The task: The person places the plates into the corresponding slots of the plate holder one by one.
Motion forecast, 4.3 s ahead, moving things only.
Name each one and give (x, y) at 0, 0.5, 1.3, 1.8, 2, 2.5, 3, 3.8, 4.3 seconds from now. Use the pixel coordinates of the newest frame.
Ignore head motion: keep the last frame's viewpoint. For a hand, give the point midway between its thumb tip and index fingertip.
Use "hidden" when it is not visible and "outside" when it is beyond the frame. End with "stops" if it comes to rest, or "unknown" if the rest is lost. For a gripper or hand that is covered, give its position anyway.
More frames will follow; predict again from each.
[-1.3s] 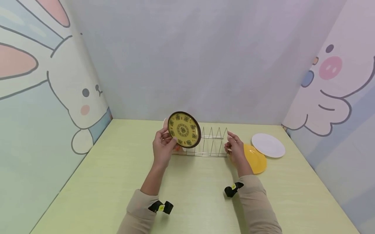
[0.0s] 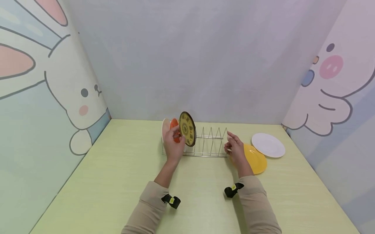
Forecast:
plain yellow plate: (255, 159) (255, 159) (255, 159) (255, 159) (255, 159) (255, 159) (255, 159) (255, 159) (246, 157)
left hand: (181, 132) (188, 137) (191, 137) (183, 144) (179, 147) (164, 146) (157, 141) (160, 137) (160, 137)
right hand: (230, 135) (229, 135) (230, 136) (233, 138) (233, 141) (236, 152) (240, 157) (239, 166) (239, 167)

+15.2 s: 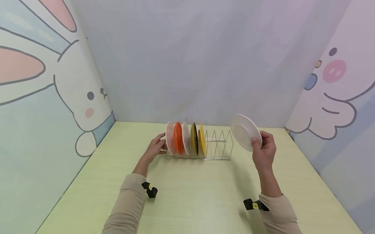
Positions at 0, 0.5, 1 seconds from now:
white plate: (246, 133) (232, 128) (220, 128)
right hand: (259, 137) (244, 133) (229, 132)

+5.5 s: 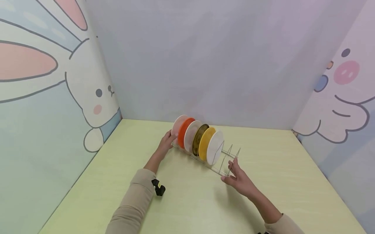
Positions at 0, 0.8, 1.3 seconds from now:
left hand: (175, 132) (179, 140) (184, 142)
right hand: (231, 168) (244, 146) (241, 144)

